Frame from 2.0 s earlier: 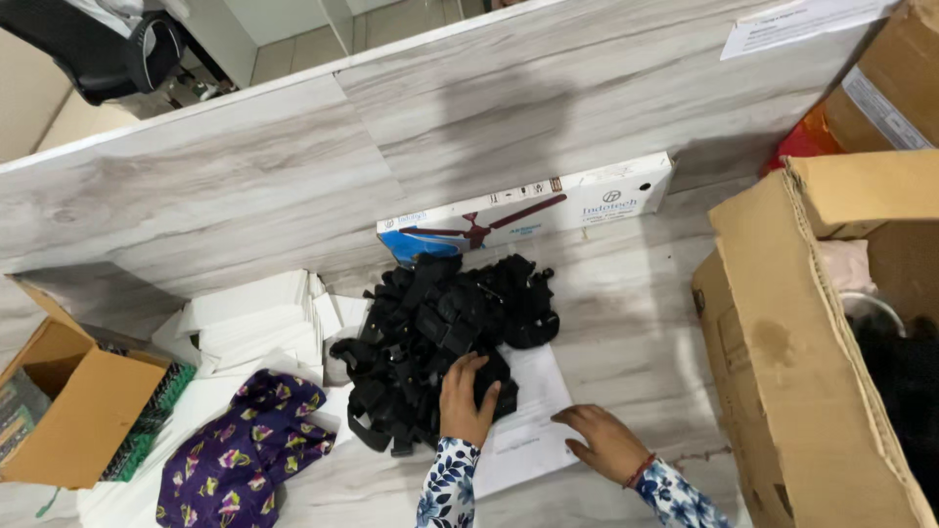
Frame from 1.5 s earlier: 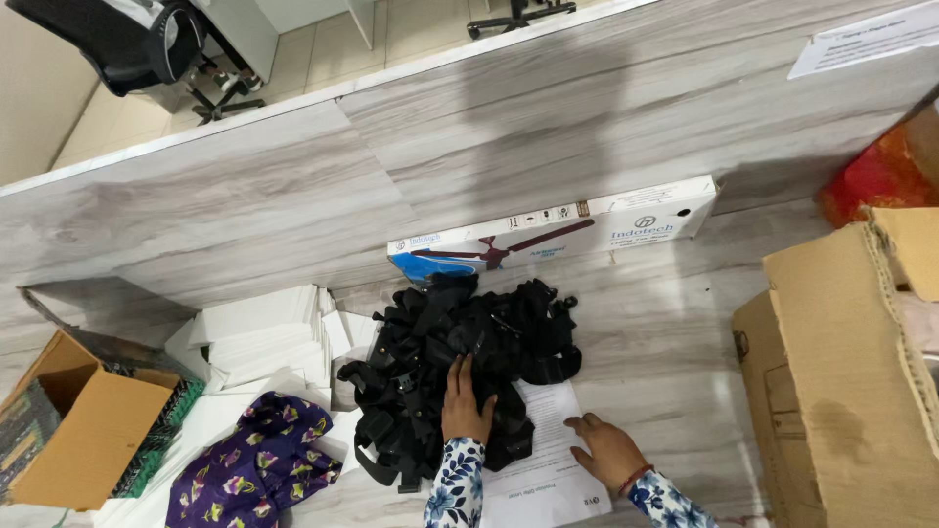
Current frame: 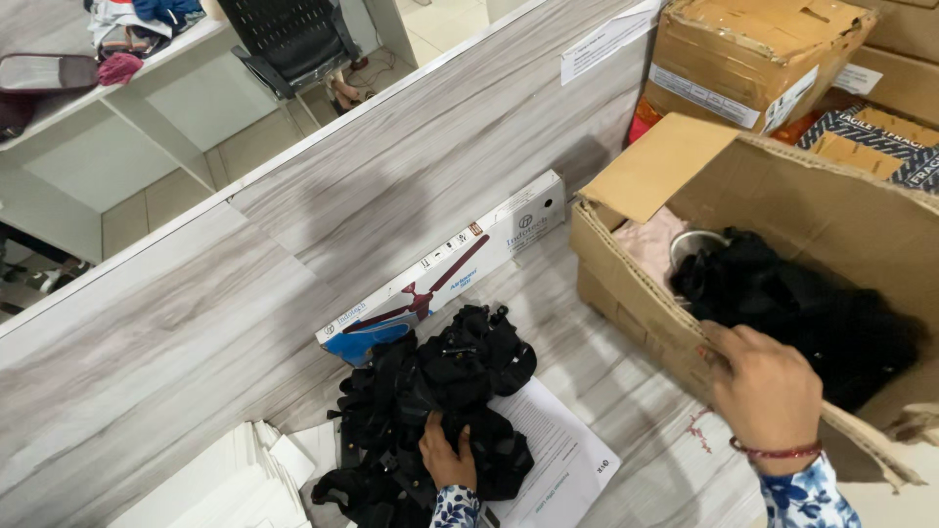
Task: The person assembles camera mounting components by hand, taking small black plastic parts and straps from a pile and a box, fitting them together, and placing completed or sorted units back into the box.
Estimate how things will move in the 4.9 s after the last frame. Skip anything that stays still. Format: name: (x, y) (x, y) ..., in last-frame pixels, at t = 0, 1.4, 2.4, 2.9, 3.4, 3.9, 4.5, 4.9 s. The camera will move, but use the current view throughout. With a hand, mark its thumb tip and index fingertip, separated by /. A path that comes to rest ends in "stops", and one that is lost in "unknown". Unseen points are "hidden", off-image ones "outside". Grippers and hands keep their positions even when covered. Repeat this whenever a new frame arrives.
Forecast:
large open cardboard box: (756, 293) (642, 420) (570, 491) stops
black camera head strap: hidden hidden outside outside (426, 493) (425, 513) (435, 479) outside
left hand: (466, 428)/(439, 409) (461, 481)/(447, 468) outside outside outside outside/(399, 522) outside/(412, 524) outside
right hand: (712, 351)/(704, 326) (560, 455)/(561, 438) outside outside outside/(416, 504) outside/(397, 508) (427, 488)/(427, 476) outside

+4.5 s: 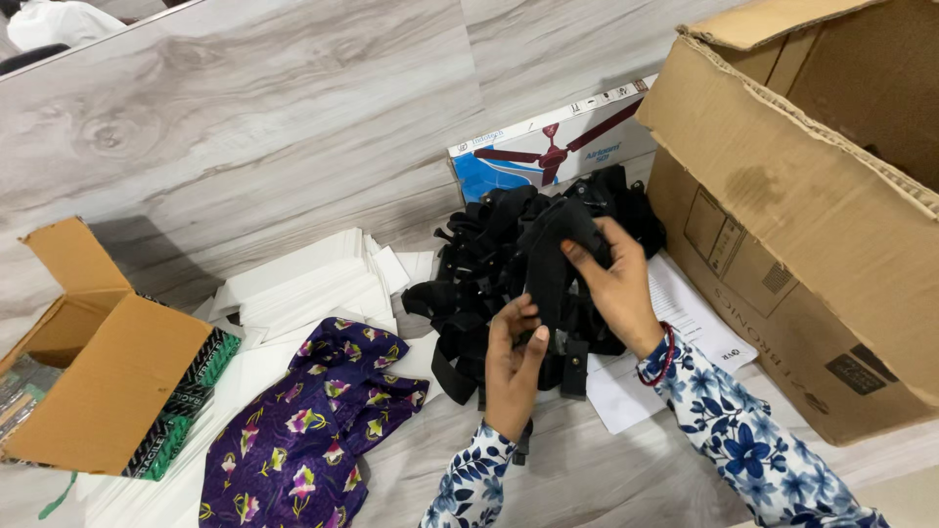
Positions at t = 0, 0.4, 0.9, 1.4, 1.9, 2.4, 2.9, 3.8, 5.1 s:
black camera head strap: (558, 271) (500, 312) (494, 309) (520, 306) (860, 308) outside outside outside outside
black plastic phone clamp: (521, 444) (521, 444) (521, 444) (521, 444) (521, 444) hidden hidden (581, 391) outside
left hand: (543, 325)/(527, 297) (498, 310)/(499, 287) (473, 308)/(474, 283) (516, 320)/(492, 283) (737, 321)/(767, 246) outside outside (583, 400)/(580, 354) (638, 385)/(645, 361)
right hand: (565, 245)/(567, 237) (512, 311)/(500, 298) (574, 274)/(566, 255) (563, 292)/(549, 265) (899, 396)/(870, 253) outside outside/(930, 133) (608, 421)/(598, 397) outside

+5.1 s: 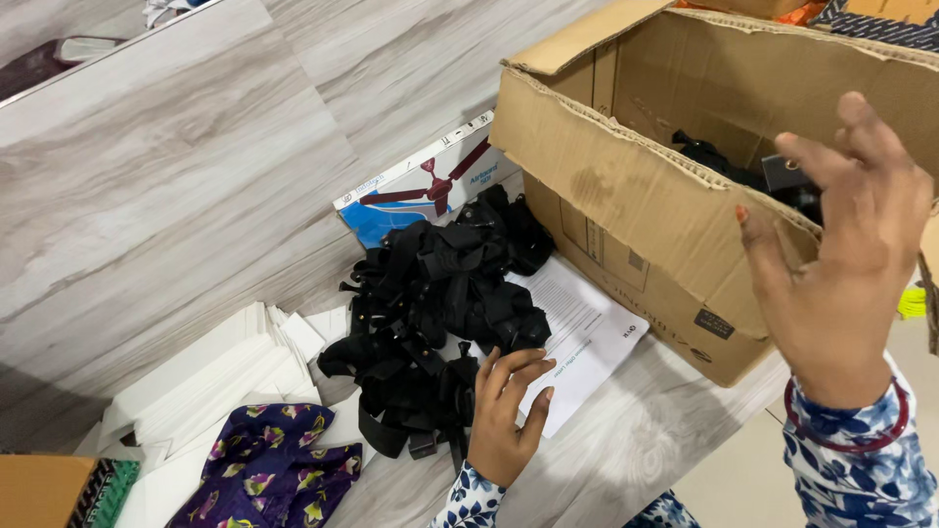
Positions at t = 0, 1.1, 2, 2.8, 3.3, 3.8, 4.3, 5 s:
black camera head strap: (506, 320) (535, 402) (556, 316) (457, 280) (443, 282) (453, 294) (444, 294) (421, 306)
left hand: (550, 390)/(551, 365) (519, 357)/(500, 336) (481, 365)/(457, 327) (444, 313)/(440, 301) (429, 308)/(419, 289) (457, 329)/(427, 280) (443, 310)/(453, 307) (403, 309)/(412, 301)
right hand: (755, 218)/(790, 176) (535, 360)/(516, 346) (562, 340)/(563, 318) (473, 290)/(466, 258) (453, 301)/(451, 271) (463, 282)/(471, 255) (443, 314)/(438, 257) (437, 344)/(433, 307)

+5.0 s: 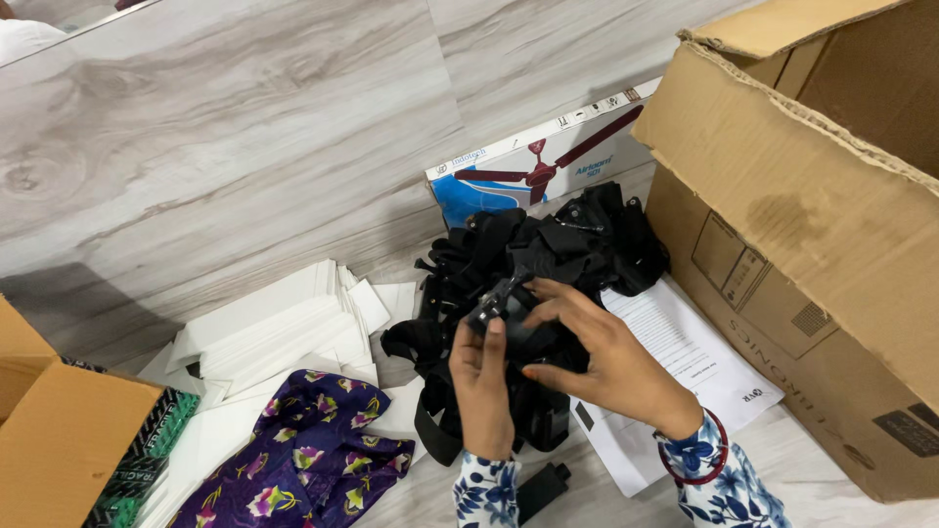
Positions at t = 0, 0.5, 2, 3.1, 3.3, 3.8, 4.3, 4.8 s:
black camera head strap: (516, 320) (498, 338) (483, 330) (561, 312) (543, 322) (525, 322) (537, 343) (549, 352)
left hand: (495, 321)/(504, 310) (444, 338)/(455, 317) (413, 339)/(415, 321) (514, 324)/(514, 308) (532, 332)/(525, 310) (515, 339)/(511, 307) (531, 382)/(545, 340) (532, 384)/(554, 346)
right hand: (532, 374)/(537, 329) (536, 375)/(525, 296) (559, 301)/(559, 265) (590, 294)/(588, 275) (551, 320)/(546, 300) (552, 326)/(560, 273) (560, 377)/(532, 277) (560, 395)/(539, 261)

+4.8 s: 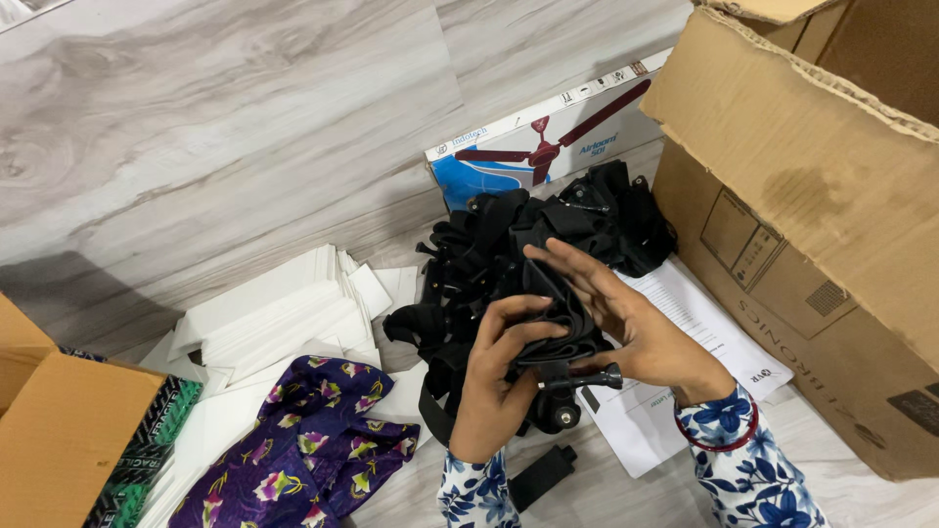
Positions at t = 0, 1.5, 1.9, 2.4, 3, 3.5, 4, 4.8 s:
black camera head strap: (558, 337) (502, 334) (522, 343) (544, 342) outside outside hidden hidden
black camera head strap: hidden hidden hidden hidden hidden hidden (583, 350) (556, 309)
left hand: (540, 370)/(563, 331) (463, 331)/(475, 315) (499, 329)/(529, 301) (534, 342)/(524, 305) (630, 341)/(623, 313) (766, 428)/(759, 385) (596, 347)/(580, 319) (558, 332)/(515, 300)
right hand: (569, 381)/(547, 243) (550, 328)/(543, 274) (568, 327)/(564, 309) (589, 344)/(553, 282) outside outside (737, 367)/(727, 351) (546, 273)/(557, 237)

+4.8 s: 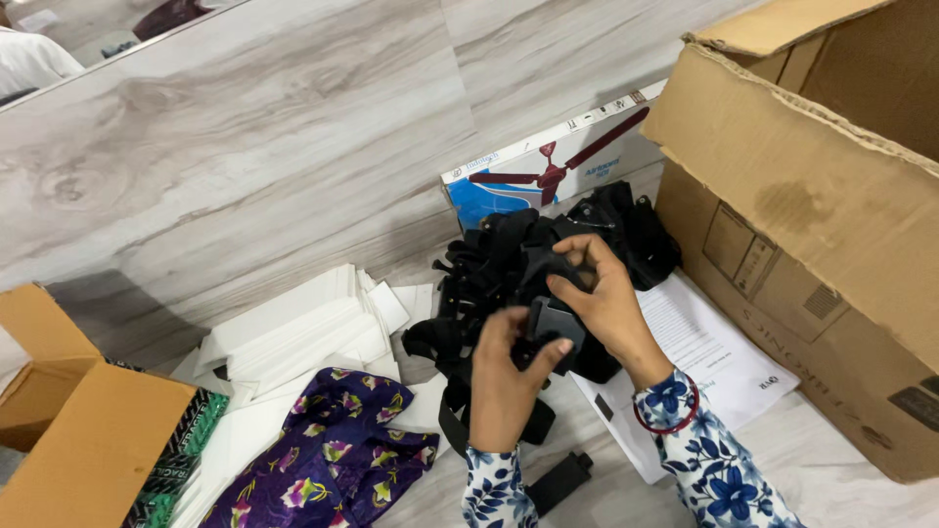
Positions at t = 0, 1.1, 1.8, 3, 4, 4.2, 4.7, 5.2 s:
black camera head strap: (558, 315) (559, 303) (521, 299) (531, 333) (491, 316) (491, 319) (496, 314) (470, 324)
left hand: (560, 334)/(520, 307) (497, 317)/(491, 305) (508, 312)/(493, 289) (484, 328)/(502, 307) (462, 329)/(459, 309) (462, 326)/(457, 307) (500, 325)/(464, 290) (476, 328)/(456, 303)
right hand: (548, 284)/(556, 252) (550, 284)/(554, 268) (531, 315)/(523, 295) (560, 323)/(529, 273) (530, 308)/(510, 280) (504, 346)/(501, 285) (505, 335)/(510, 315) (495, 363)/(486, 293)

